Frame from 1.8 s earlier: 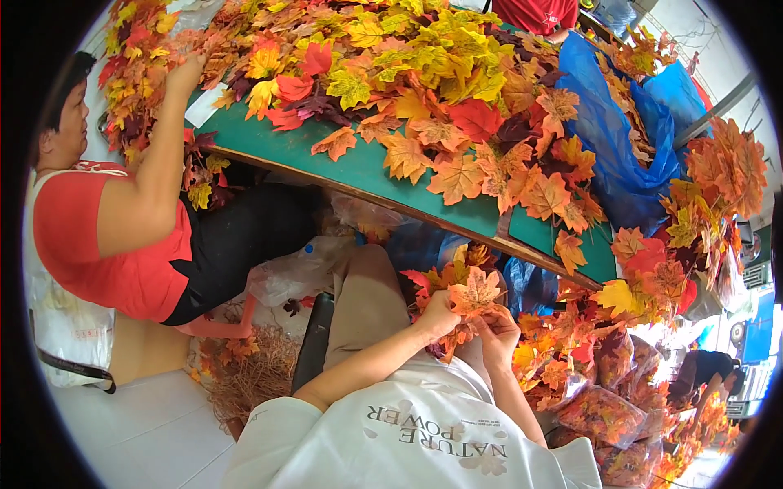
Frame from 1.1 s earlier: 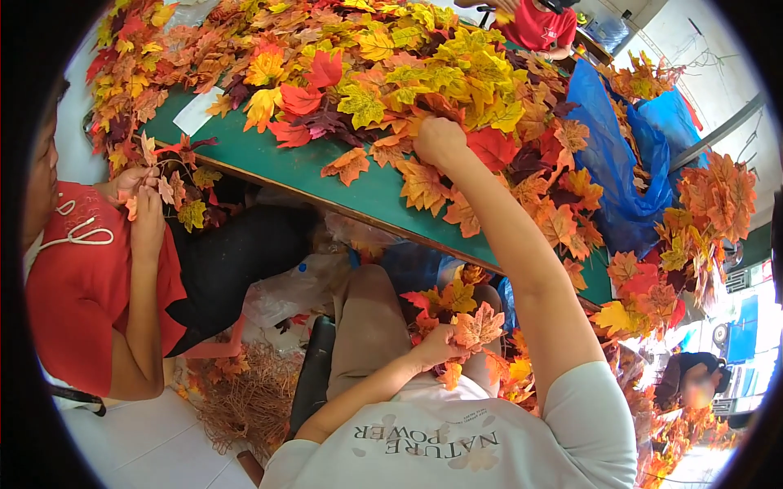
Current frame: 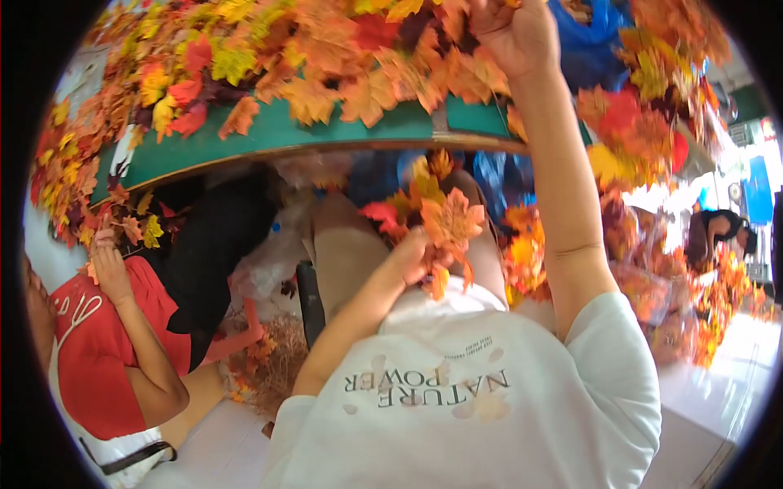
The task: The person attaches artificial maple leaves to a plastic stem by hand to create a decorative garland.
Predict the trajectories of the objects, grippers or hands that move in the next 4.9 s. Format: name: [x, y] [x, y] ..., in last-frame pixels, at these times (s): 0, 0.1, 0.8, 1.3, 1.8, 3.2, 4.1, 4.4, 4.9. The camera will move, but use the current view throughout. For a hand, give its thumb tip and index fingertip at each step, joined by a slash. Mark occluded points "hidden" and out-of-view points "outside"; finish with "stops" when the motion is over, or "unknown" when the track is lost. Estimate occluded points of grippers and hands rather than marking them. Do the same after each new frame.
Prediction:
maple leaf garland on plastic stem: [431, 218] [425, 223] [443, 217] [449, 215] [452, 211] [446, 212] [454, 219] [468, 214] [469, 212]
yellow maple leaf sprig: hidden [483, 55] [534, 210] [520, 230] [509, 229] [504, 233] [516, 228] [523, 237] [535, 222]
left hand: [446, 232]/[463, 225] [449, 222]/[459, 215] [483, 249]/[476, 237] [481, 243]/[480, 238] unknown
right hand: outside [561, 38]/[536, 35] [532, 216]/[534, 204] [511, 230]/[512, 227] [501, 233]/[508, 231] [499, 238]/[502, 231] [513, 235]/[522, 229] [516, 246]/[536, 236] [531, 230]/[540, 229]

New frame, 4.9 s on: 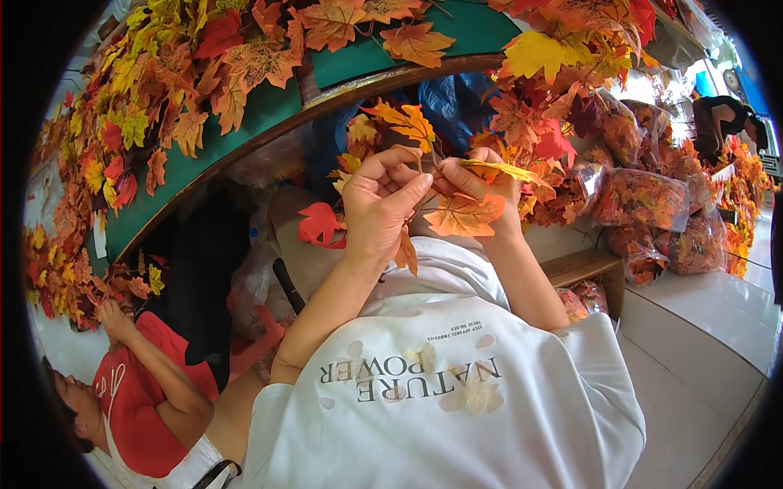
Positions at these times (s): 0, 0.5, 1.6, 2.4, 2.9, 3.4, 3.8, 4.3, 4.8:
maple leaf garland on plastic stem: [365, 171] [363, 167] [349, 178] [344, 157] [331, 177] [332, 177] [332, 177] [342, 180] [334, 185]
yellow maple leaf sprig: [459, 153] [454, 155] [443, 176] [386, 208] [355, 218] [355, 235] [354, 238] stops
single orange maple leaf: [416, 44] [416, 44] [416, 44] [416, 44] [401, 37] [395, 34] stops
left hand: [427, 177]/[415, 152] [425, 177]/[415, 153] [400, 188]/[414, 150] [359, 178]/[349, 159] [327, 188]/[328, 182] [332, 204]/[334, 199] [335, 207]/[336, 203] stops
right hand: [458, 165]/[474, 158] [450, 167]/[470, 159] [427, 191]/[430, 171] [384, 198]/[370, 180] [424, 50]/[412, 35] [397, 18]/[398, 5] [417, 0]/outside [646, 3]/outside [651, 241]/[655, 241]

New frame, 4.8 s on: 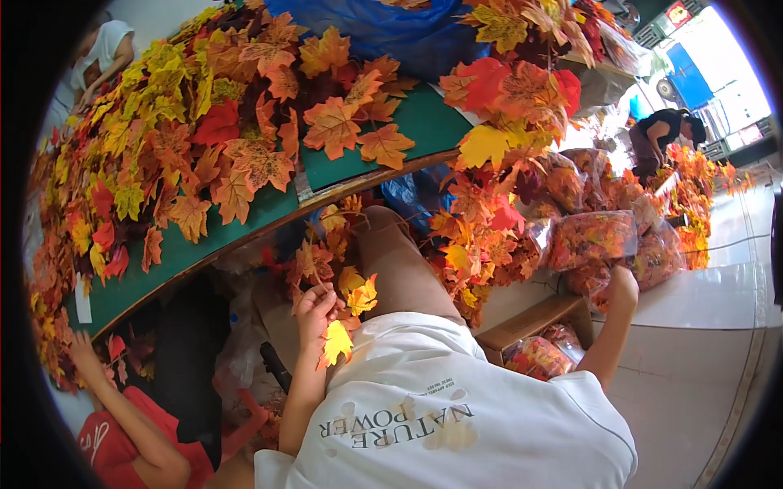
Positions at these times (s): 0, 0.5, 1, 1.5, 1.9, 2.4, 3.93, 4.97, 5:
maple leaf garland on plastic stem: [323, 269] [330, 265] [331, 263] [339, 295] [339, 296] [341, 297] [354, 287] [340, 274] [339, 272]
yellow maple leaf sprig: [349, 318] [357, 319] [356, 315] [357, 323] [354, 336] [357, 334] [375, 340] [371, 333] [371, 331]
orange two-leaf sprig: hidden [391, 87] [406, 68] [331, 245] [324, 251] [324, 252] [368, 249] [352, 251] [351, 250]
left hand: [331, 290]/[331, 286] [342, 286]/[339, 282] [341, 283]/[339, 277] [338, 276]/[334, 267] [344, 279]/[338, 272] [345, 278]/[338, 268] [373, 284]/[366, 275] [359, 280]/[354, 273] [359, 280]/[353, 274]
right hand: [607, 276]/[611, 275] [381, 117]/[385, 107] [432, 81]/[436, 82] [344, 253]/[344, 251] [350, 253]/[342, 266] [349, 254]/[343, 266] [382, 260]/[374, 261] [368, 272]/[361, 278] [367, 273]/[361, 278]

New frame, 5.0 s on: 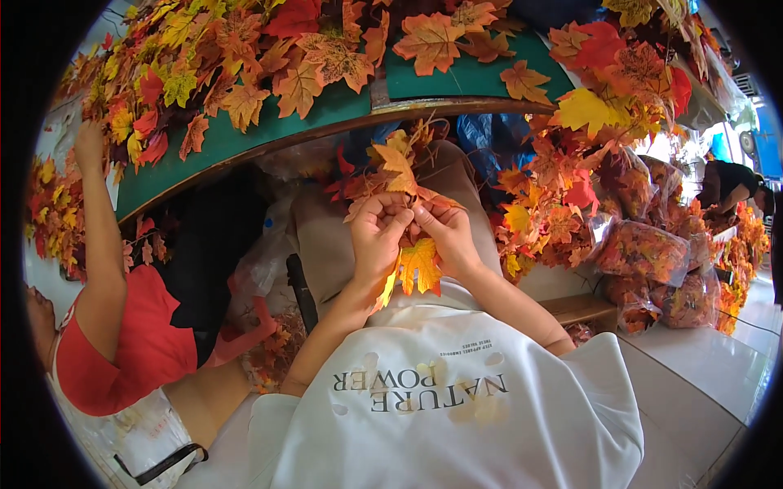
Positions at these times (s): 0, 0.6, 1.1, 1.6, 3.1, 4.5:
maple leaf garland on plastic stem: [391, 196] [377, 189] [372, 205] [351, 200] [372, 227] [363, 212]
yellow maple leaf sprig: [410, 269] [398, 265] [388, 272] [373, 240] [383, 266] hidden
orange two-leaf sprig: [411, 175] [363, 180] hidden hidden hidden hidden
dark-veined orange leaf sprig: [333, 56] [333, 56] [333, 56] [333, 56] [375, 136] [347, 142]
left hand: [411, 210]/[407, 201] [399, 208]/[392, 200] [364, 184]/[365, 176] [339, 197]/[338, 190] [366, 191]/[356, 173] [342, 183]/[340, 175]
right hand: [423, 203]/[414, 208] [393, 191]/[401, 173] [378, 213]/[376, 199] [325, 99]/[304, 82] [383, 166]/[378, 163] [353, 167]/[350, 160]

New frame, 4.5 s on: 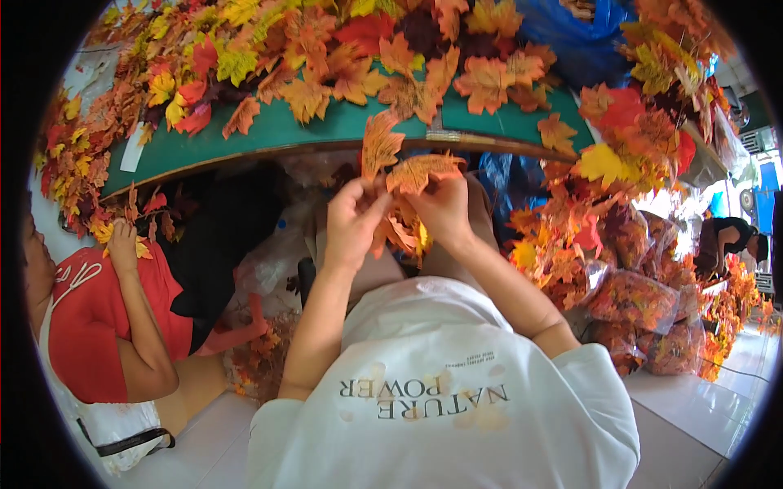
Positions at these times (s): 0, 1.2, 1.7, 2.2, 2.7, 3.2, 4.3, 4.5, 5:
maple leaf garland on plastic stem: [404, 226] [383, 210] [386, 215] [392, 219] [396, 216] [404, 218] [417, 235] stops
yellow maple leaf sprig: hidden [399, 248] [405, 251] [406, 258] [414, 256] [425, 250] [424, 254] [425, 252] [430, 274]
red and purple leaf sprig: [366, 33] [366, 33] [368, 34] [393, 24] outside [434, 30] [434, 170] [436, 171] [429, 199]
left hand: [388, 196]/[386, 188] [378, 204]/[376, 199] [383, 205]/[383, 200] [387, 210]/[388, 205] [386, 204]/[386, 196] [394, 200]/[388, 186] [420, 200]/[411, 177] [417, 199]/[411, 178] [399, 207]/[406, 209]
right hand: [403, 183]/[401, 176] [405, 46]/[408, 40] [408, 42]/[394, 32] [428, 10]/[426, 7] outside [429, 55]/[429, 48] [429, 182]/[423, 184] [426, 189]/[422, 189] [421, 225]/[413, 233]

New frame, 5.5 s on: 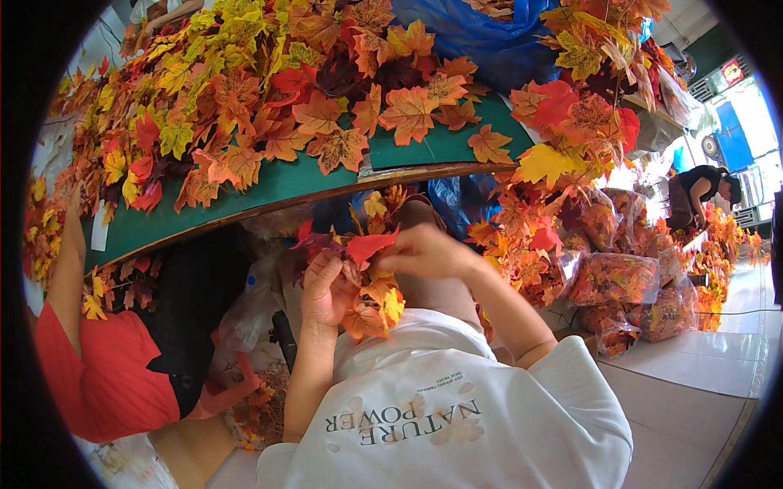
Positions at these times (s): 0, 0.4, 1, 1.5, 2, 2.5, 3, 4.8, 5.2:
maple leaf garland on plastic stem: [367, 263] [353, 254] [349, 253] [345, 260] [343, 289] [355, 293] [352, 291] [327, 261] [342, 234]
yellow maple leaf sprig: [389, 303] [368, 309] [363, 311] [360, 317] [360, 335] [366, 335] [364, 333] hidden hidden
red and purple leaf sprig: [357, 246] [361, 253] [368, 252] [368, 265] [376, 285] [390, 288] [387, 288] [386, 297] hidden
broad orange maple leaf sprig: [414, 112] [415, 112] [431, 49] [399, 124] [367, 210] [377, 209] [379, 212] [395, 253] [358, 299]
left hand: [337, 259]/[336, 257] [347, 259]/[348, 259] [355, 259]/[348, 251] [358, 259]/[350, 249] [361, 257]/[343, 225] [379, 254]/[357, 219] [377, 252]/[352, 215] [373, 252]/[359, 218] [352, 264]/[355, 249]
right hand: [390, 262]/[386, 261] [447, 125]/[442, 112] [464, 28]/[461, 18] outside [369, 233]/[370, 224] [389, 227]/[390, 233] [385, 236]/[387, 226] [384, 261]/[378, 244] [367, 281]/[361, 273]

